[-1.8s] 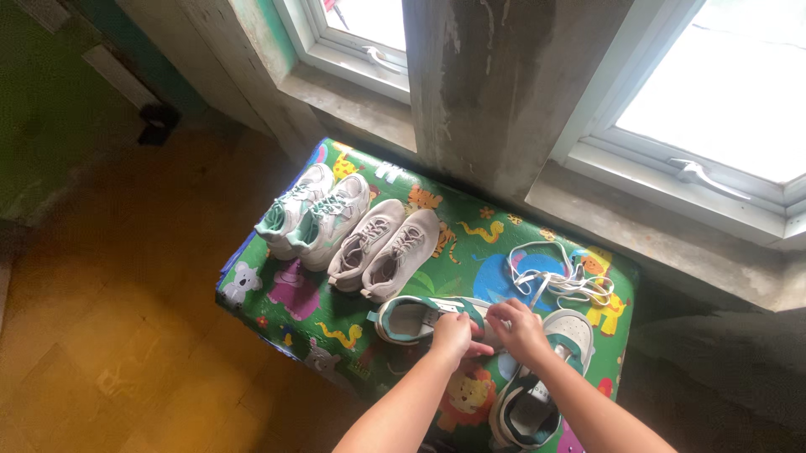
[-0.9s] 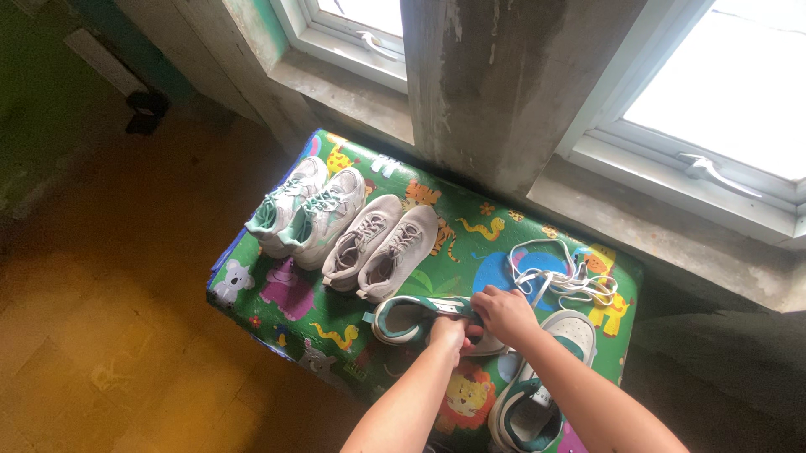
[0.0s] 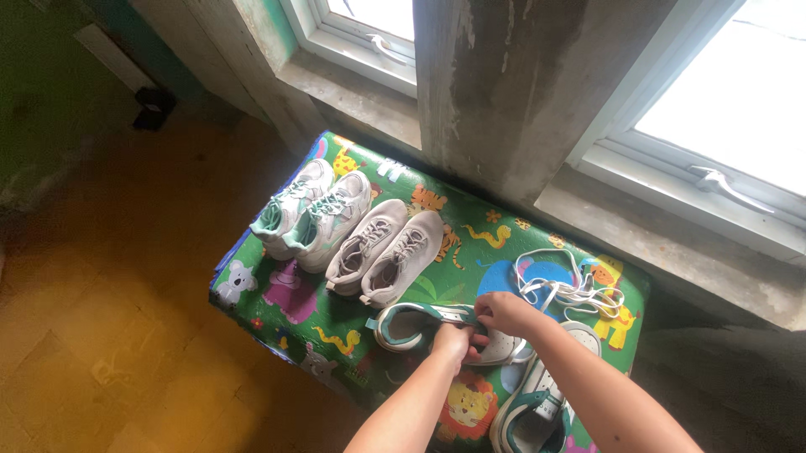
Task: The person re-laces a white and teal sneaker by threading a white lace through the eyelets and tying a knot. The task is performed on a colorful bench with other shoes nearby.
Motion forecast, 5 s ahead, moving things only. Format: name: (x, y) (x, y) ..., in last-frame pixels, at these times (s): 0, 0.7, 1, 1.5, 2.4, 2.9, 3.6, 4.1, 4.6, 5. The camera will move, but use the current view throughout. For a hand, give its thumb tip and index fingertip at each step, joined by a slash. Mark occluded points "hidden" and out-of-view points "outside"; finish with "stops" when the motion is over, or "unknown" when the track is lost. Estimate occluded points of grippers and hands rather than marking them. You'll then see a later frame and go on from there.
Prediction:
right hand: (483, 320)/(479, 315) (484, 318)/(487, 319) (479, 318)/(484, 316) (482, 320)/(484, 311) (481, 319)/(481, 314) (486, 325)/(480, 317) (486, 325)/(484, 318) (486, 334)/(482, 315) (485, 341)/(488, 314) (487, 348)/(506, 309)

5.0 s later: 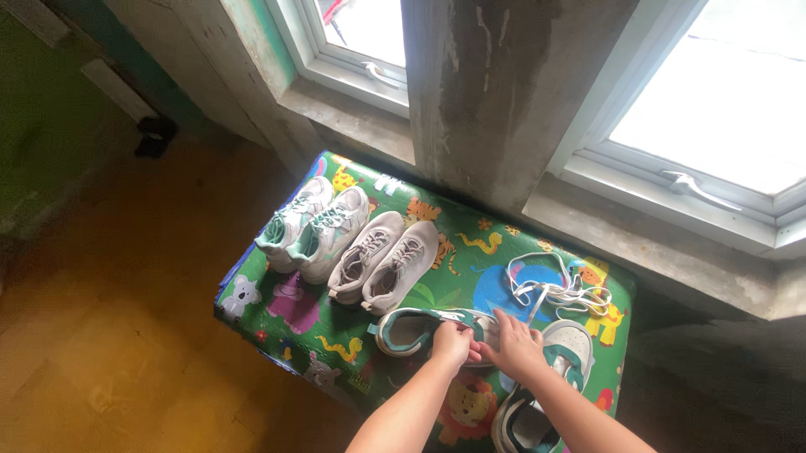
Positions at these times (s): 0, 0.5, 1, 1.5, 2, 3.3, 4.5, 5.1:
white shoelace: (536, 291) (536, 292) (471, 320) (419, 329) (458, 319) (465, 324) (505, 301) (503, 313)
left hand: (470, 329)/(475, 333) (445, 334)/(442, 340) (398, 329)/(395, 329) (344, 331)/(339, 337) (418, 333)/(421, 332) (398, 320)/(390, 302) (410, 322)/(410, 319) (415, 320)/(414, 317)
right hand: (482, 347)/(499, 309) (479, 345)/(503, 305) (479, 346)/(503, 306) (480, 348)/(505, 309) (481, 348)/(499, 313) (495, 343)/(506, 311) (514, 301)/(516, 300) (503, 309)/(503, 321)

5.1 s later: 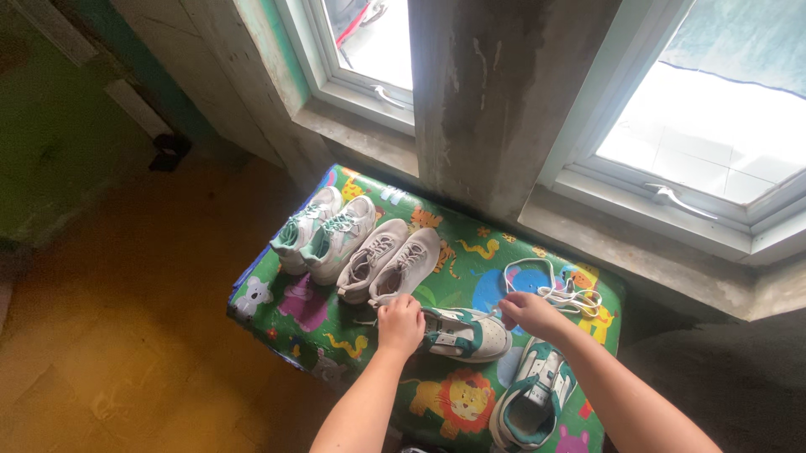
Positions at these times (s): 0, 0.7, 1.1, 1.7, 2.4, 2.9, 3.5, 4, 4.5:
white and teal sneaker: (453, 335) (437, 320) stops
white shoelace: (501, 307) (482, 309) (476, 298) (463, 301) (452, 305) (453, 306) (452, 307) (459, 305) (489, 318)
left hand: (420, 314)/(419, 311) (374, 287)/(376, 293) (417, 319)/(411, 315) (395, 303)/(397, 307) (405, 309)/(403, 309) (423, 333)/(409, 332) (408, 326)/(404, 330) (412, 311)/(407, 300) (478, 326)/(485, 337)
right hand: (501, 302)/(501, 315) (499, 319)/(493, 315) (495, 305)/(488, 295) (479, 312)/(474, 300) (475, 306)/(475, 304) (471, 314)/(470, 319) (471, 310)/(471, 323) (470, 318)/(466, 328) (487, 348)/(486, 362)

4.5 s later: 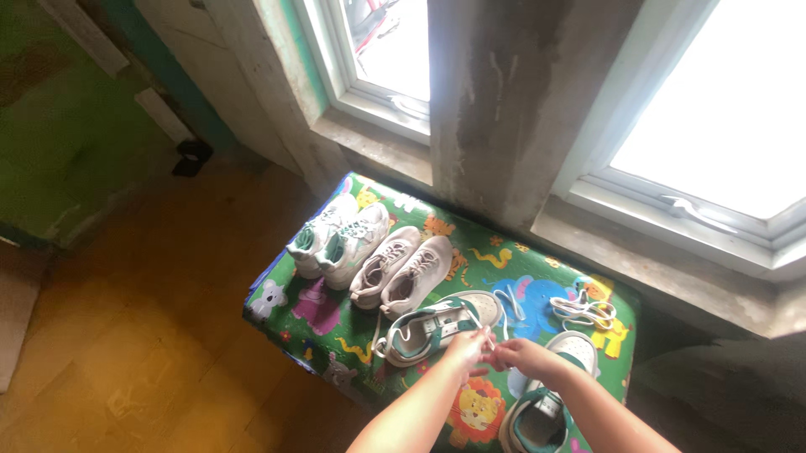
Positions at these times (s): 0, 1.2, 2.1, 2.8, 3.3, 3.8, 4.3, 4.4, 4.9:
white shoelace: (497, 322) (499, 334) (496, 341) (497, 294) stops
left hand: (487, 330)/(493, 341) (447, 332)/(446, 332) (470, 299)/(472, 297) (463, 324)/(463, 316) (463, 328)/(466, 316) (465, 330)/(467, 320) (461, 312)/(467, 310) (464, 316)/(467, 314) (464, 319)/(468, 319)
right hand: (495, 352)/(493, 366) (546, 304)/(552, 294) (475, 304)/(470, 295) (484, 314)/(485, 310) (482, 327)/(489, 326) (481, 326)/(487, 326) stops

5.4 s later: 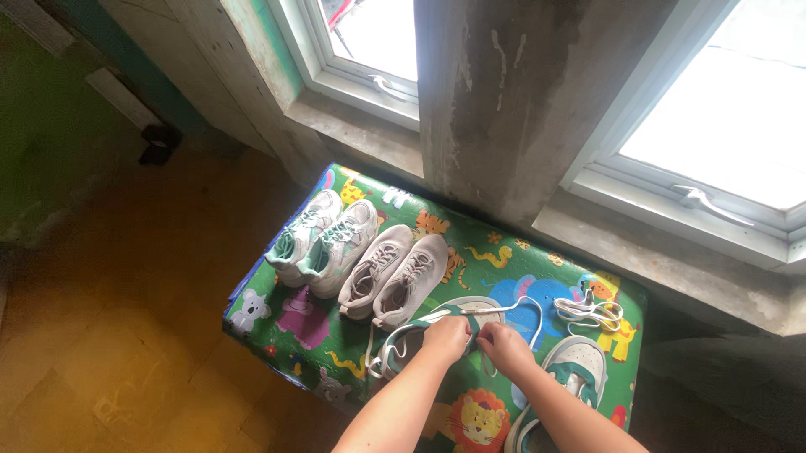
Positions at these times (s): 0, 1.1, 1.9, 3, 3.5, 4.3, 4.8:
white shoelace: (504, 310) (454, 330) (484, 313) (429, 335) (402, 341) (393, 346) (428, 338)
left hand: (466, 335)/(466, 334) (404, 328)/(403, 323) (459, 334)/(461, 333) (403, 335)/(407, 326) (452, 337)/(454, 334) (434, 353)/(429, 350) (431, 345)/(425, 345)
right hand: (479, 341)/(483, 338) (486, 359)/(478, 322) (502, 352)/(481, 321) (507, 353)/(480, 326) (503, 356)/(484, 324) (496, 332)/(500, 317) (499, 330)/(493, 314)

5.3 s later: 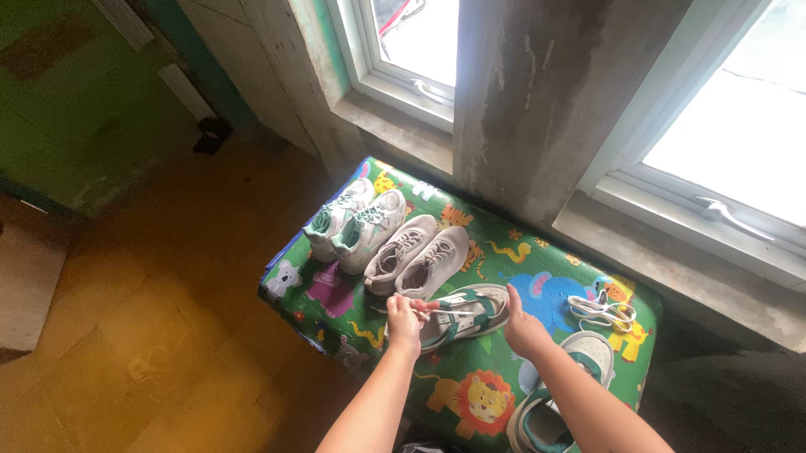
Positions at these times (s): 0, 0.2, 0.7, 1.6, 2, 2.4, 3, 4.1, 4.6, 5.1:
white shoelace: (435, 311) (433, 325) (433, 330) (454, 289) (480, 276) (485, 273) (482, 260) (483, 280) stops
left hand: (403, 296)/(409, 298) (414, 290)/(412, 294) (434, 336)/(429, 334) (443, 277)/(446, 273) (469, 279)/(470, 270) (462, 287)/(463, 287) (460, 268)/(463, 273) (450, 272)/(450, 271) (462, 306)/(465, 291) (463, 293)/(466, 292)
right hand: (512, 320)/(515, 286) (512, 322)/(512, 287) (513, 327)/(509, 291) (487, 287)/(478, 278) (480, 264)/(469, 269) (515, 217)/(499, 222) (513, 235)/(498, 241) (473, 300)/(480, 297) (485, 299)/(489, 297) (479, 295)/(483, 291)

